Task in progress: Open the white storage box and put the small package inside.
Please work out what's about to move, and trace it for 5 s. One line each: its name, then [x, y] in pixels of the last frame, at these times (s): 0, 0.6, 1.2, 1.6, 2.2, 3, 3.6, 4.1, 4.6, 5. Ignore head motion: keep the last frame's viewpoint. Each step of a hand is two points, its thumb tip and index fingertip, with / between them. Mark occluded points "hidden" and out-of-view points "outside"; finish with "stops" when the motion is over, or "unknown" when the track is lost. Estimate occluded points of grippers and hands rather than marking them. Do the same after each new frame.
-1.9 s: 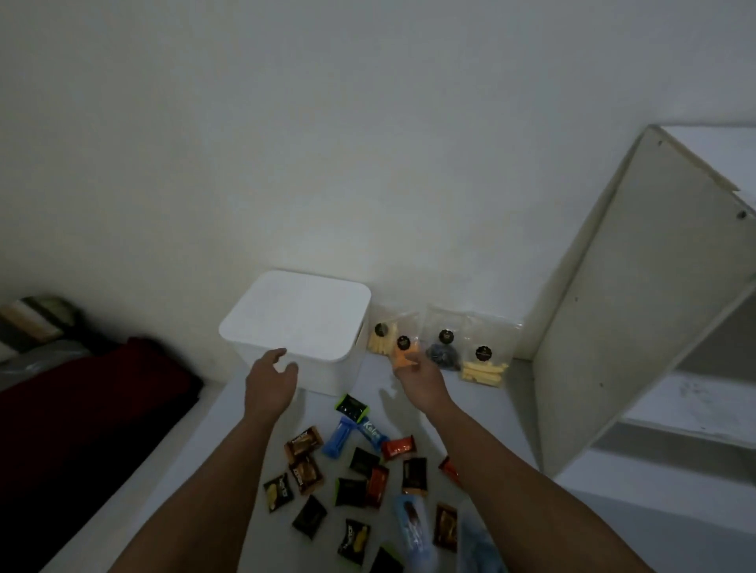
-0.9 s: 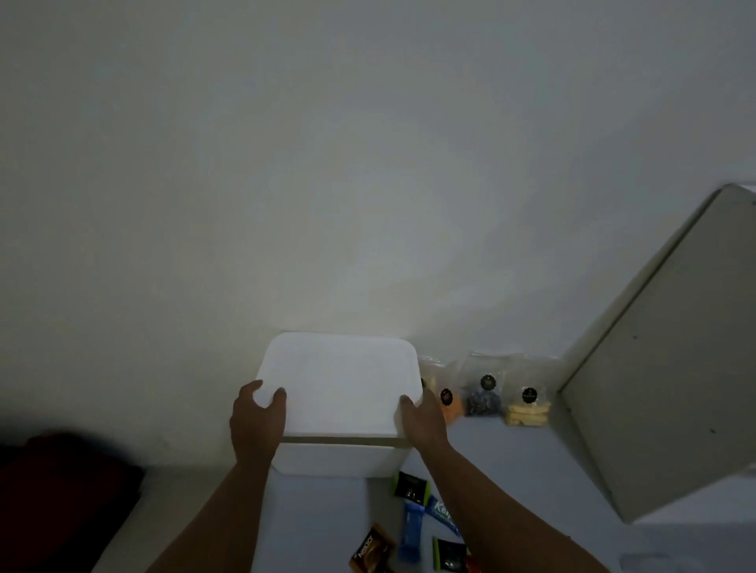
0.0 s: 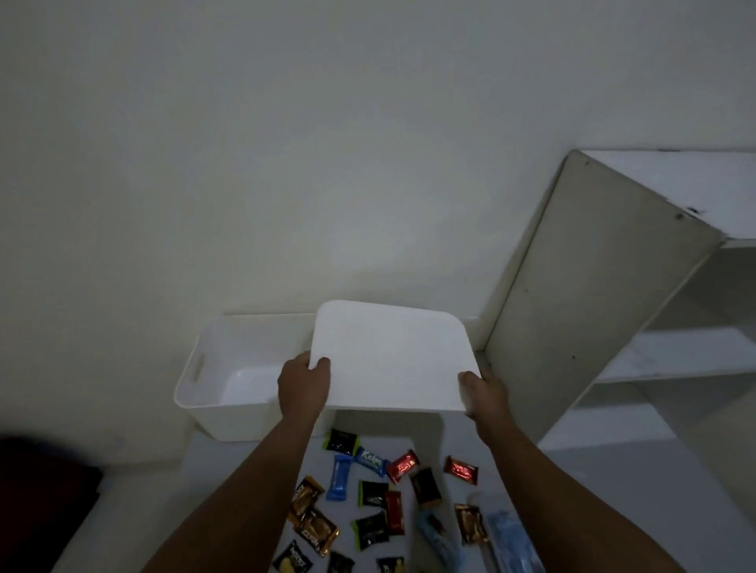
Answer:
white storage box lid: [393, 358] [433, 427] [416, 415] [417, 407] stops
left hand: [322, 361]/[331, 362] [382, 432]/[379, 443] [381, 415]/[363, 413] [385, 410]/[367, 406] [383, 440]/[359, 420] [367, 506]/[342, 481] [302, 479]/[285, 455] [357, 428]/[351, 409] [382, 371]/[346, 364] [372, 341]/[349, 342]
right hand: [462, 379]/[461, 371] [499, 431]/[498, 431] [476, 420]/[483, 411] [475, 415]/[482, 414] [468, 425]/[484, 419] [448, 456]/[451, 442] [405, 448]/[415, 433] [389, 406]/[404, 399] [391, 354]/[393, 355] [382, 340]/[393, 347]

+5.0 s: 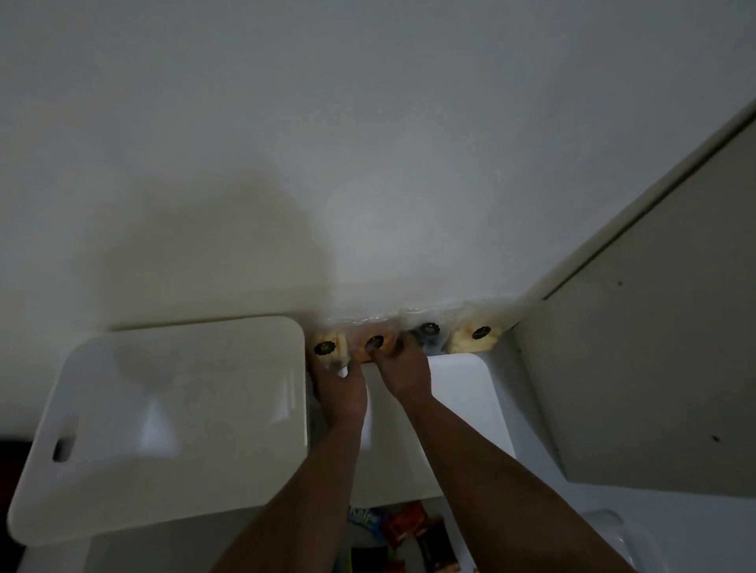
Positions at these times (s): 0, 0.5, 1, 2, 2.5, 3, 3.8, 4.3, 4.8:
clear packet of yellow sticks: [328, 348] [327, 346] [327, 343] [308, 342] [138, 392] [168, 384] [160, 391] [155, 395] [155, 395]
clear packet of orange snacks: [373, 344] [373, 344] [370, 346] [381, 339] [211, 368] [217, 374] stops
left hand: [353, 350]/[319, 344] [347, 350]/[320, 341] [329, 349]/[321, 344] [273, 344]/[284, 337] [70, 399]/[100, 392] [128, 393]/[145, 387] [127, 401]/[147, 397] [350, 362]/[346, 343] [414, 343]/[392, 328]
right hand: [368, 346]/[386, 349] [370, 341]/[387, 355] [380, 345]/[379, 350] [404, 337]/[402, 344] [226, 385]/[239, 399] [231, 382]/[232, 391] [220, 390]/[209, 410] [411, 366]/[401, 375] [480, 334]/[505, 334]

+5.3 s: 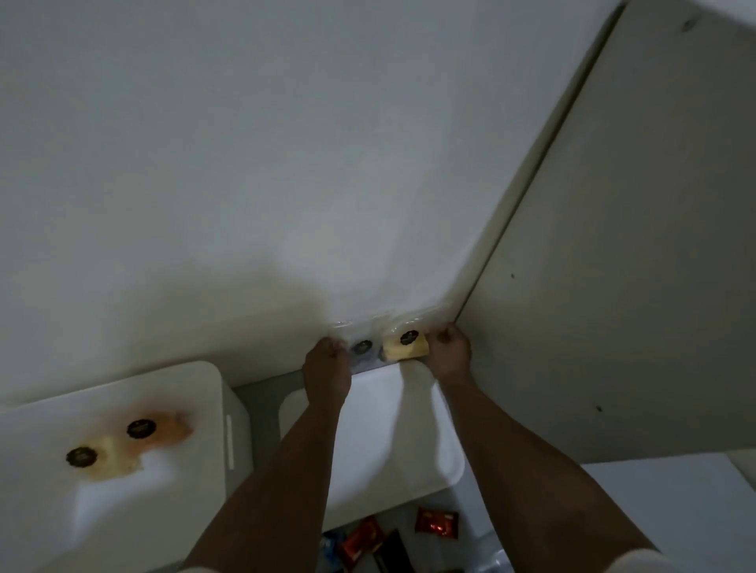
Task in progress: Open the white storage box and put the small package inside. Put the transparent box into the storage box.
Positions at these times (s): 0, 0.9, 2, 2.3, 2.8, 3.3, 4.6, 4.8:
clear packet of dark snacks: [360, 347] [109, 413] [157, 441] [153, 440] [145, 439] stops
clear packet of pale yellow snacks: [406, 341] [143, 387] [185, 441] [195, 449] stops
transparent box with blue and red packets: [566, 529] [566, 529] [566, 529] [566, 529] [566, 529] hidden outside outside
transparent box with light blue packets: [507, 556] [507, 556] [507, 556] [507, 556] [507, 556] [507, 556] outside outside
left hand: [338, 346]/[345, 356] [5, 445]/[24, 435] [67, 458]/[68, 446] [59, 494]/[74, 463] outside outside outside outside
right hand: [426, 340]/[429, 342] [160, 385]/[136, 388] [170, 444]/[191, 428] [170, 454]/[173, 446] [336, 557]/[326, 545] outside outside outside

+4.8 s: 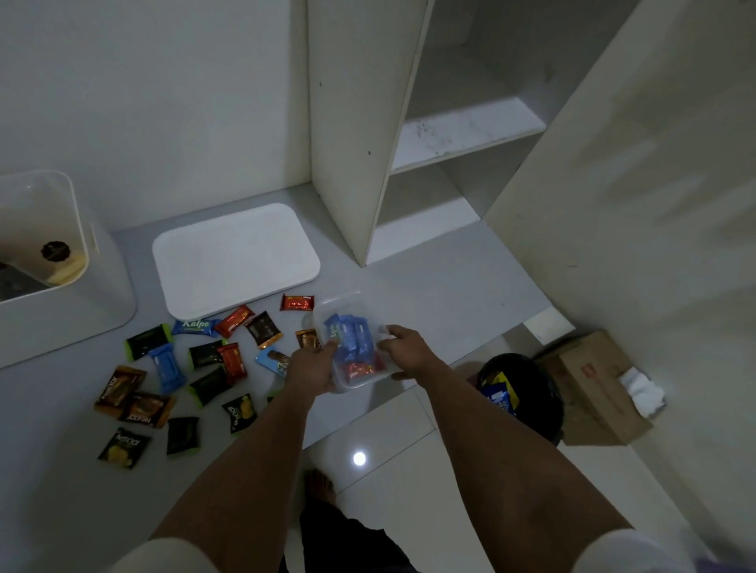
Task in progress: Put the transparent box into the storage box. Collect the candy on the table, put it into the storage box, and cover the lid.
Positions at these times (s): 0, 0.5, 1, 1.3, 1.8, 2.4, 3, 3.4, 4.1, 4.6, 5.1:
transparent box with blue and red packets: [353, 340] [315, 285] [48, 182] outside [14, 249] [46, 265] [19, 266] stops
transparent box with light blue packets: [352, 362] [318, 300] [92, 223] [49, 271] [63, 288] hidden hidden hidden hidden hidden hidden
orange-brown candy: [147, 409] [147, 409] [147, 409] [147, 409] [147, 409] [147, 409] [147, 409] [147, 409] [147, 409] [172, 391] hidden
black candy: [183, 435] [183, 435] [183, 435] [183, 435] [183, 435] [183, 435] [183, 435] [183, 435] [183, 435] [198, 420] [199, 414]
black and yellow candy: [240, 411] [240, 411] [240, 411] [240, 411] [240, 411] [240, 411] [240, 411] [240, 411] [240, 411] [232, 408] [224, 399]
black candy with green edges: [280, 411] [280, 411] [280, 411] [280, 411] [280, 411] [280, 411] [280, 411] [280, 411] [280, 411] [257, 388] [248, 383]
light blue wafer packet: [274, 360] [274, 360] [274, 360] [274, 360] [274, 360] [274, 360] [274, 360] [274, 360] [274, 360] [267, 354] [258, 355]
brown and gold candy: [307, 339] [307, 339] [307, 339] [307, 339] [307, 339] [307, 339] [307, 339] [307, 339] [307, 339] [289, 338] [283, 339]
left hand: [335, 337]/[327, 345] [294, 287]/[294, 312] outside outside outside [14, 279]/[19, 301] outside [7, 231]/[11, 239] [197, 463]/[115, 419] [230, 425]/[185, 377] [226, 415]/[192, 369]
right hand: [382, 344]/[380, 328] [344, 279]/[335, 283] [53, 133]/[50, 114] outside outside/[6, 236] outside/[65, 223] outside/[43, 240] [116, 229]/[134, 228] [275, 437]/[305, 340] [233, 416]/[241, 346] [228, 407]/[226, 345]

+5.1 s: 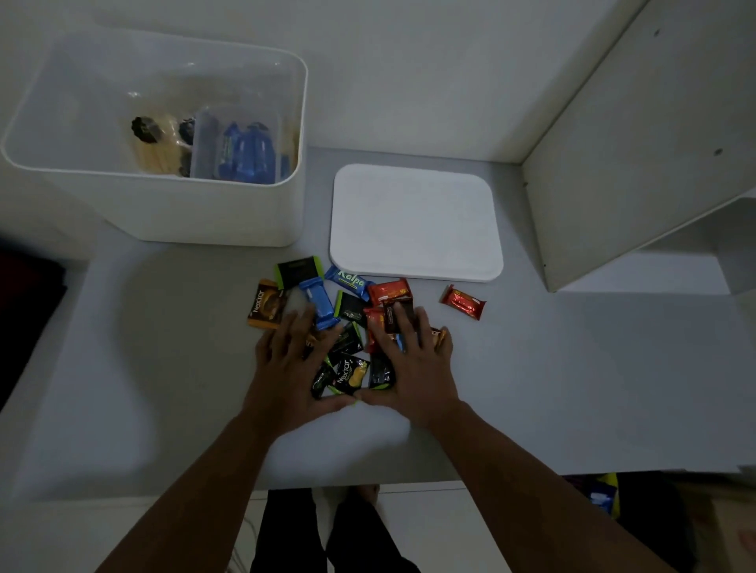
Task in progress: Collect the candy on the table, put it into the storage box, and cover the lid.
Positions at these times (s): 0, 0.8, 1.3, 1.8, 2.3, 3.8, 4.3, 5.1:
black candy with green edges: [299, 272] [299, 272] [299, 272] [299, 272] [299, 272] [314, 279] [311, 291] [317, 286]
blue candy bar: [319, 302] [319, 302] [319, 302] [319, 302] [319, 302] [321, 319] [316, 333] [321, 326]
red-orange candy: [389, 291] [389, 291] [389, 291] hidden hidden hidden [391, 315] [377, 316]
shiny red candy: [463, 301] [463, 301] hidden hidden hidden [438, 319] [439, 320] [428, 331]
dark red candy bar: [374, 327] [406, 342] [382, 208] [174, 47] hidden hidden hidden hidden
black candy with green edges: [344, 343] [342, 353] [275, 232] [79, 30] hidden hidden hidden hidden
black candy with green edges: [382, 370] [375, 395] [375, 395] [375, 395] [375, 395] [375, 395] [373, 396] [374, 354]
left hand: [352, 398]/[334, 328] [343, 370]/[335, 357] [285, 253]/[264, 238] [80, 41]/[40, 16] [131, 102]/[123, 111] [339, 322]/[338, 290] [327, 374]/[298, 290] [344, 330]/[338, 290]
right hand: [356, 389]/[377, 318] [394, 355]/[400, 348] [364, 227]/[367, 215] [133, 54]/[137, 50] [153, 95]/[146, 101] [354, 305]/[359, 280] [364, 384]/[392, 288] [350, 381]/[367, 313]

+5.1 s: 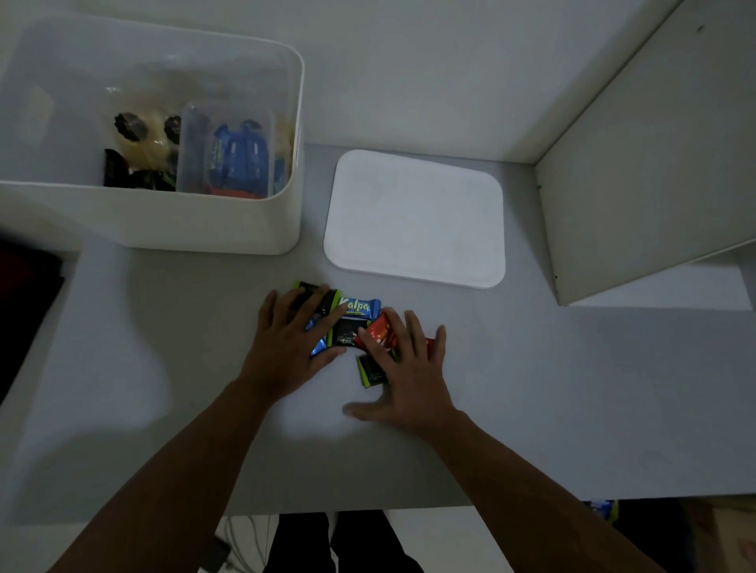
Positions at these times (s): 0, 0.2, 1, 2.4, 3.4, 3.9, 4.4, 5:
black candy with green edges: [314, 298] [311, 308] [286, 303] [338, 375] hidden hidden hidden hidden
blue Kalpa wafer: [358, 307] [358, 307] [348, 308] [368, 337] outside hidden hidden hidden
blue candy bar: [318, 340] [317, 344] [275, 319] hidden hidden hidden hidden hidden
black candy with green edges: [373, 369] [382, 362] [372, 315] [406, 344] [275, 80] hidden hidden hidden
left hand: [341, 347]/[336, 304] [336, 345]/[324, 320] [290, 323]/[280, 295] [344, 396]/[329, 370] [139, 105]/[134, 98] [55, 88]/[54, 78] [308, 90]/[301, 78] [389, 240]/[350, 208]
right hand: [347, 403]/[366, 329] [365, 358]/[377, 342] [363, 316]/[367, 303] [378, 350]/[386, 350] [228, 79]/[253, 95] [59, 134]/[108, 101] [366, 107]/[360, 103] [498, 237]/[510, 235]

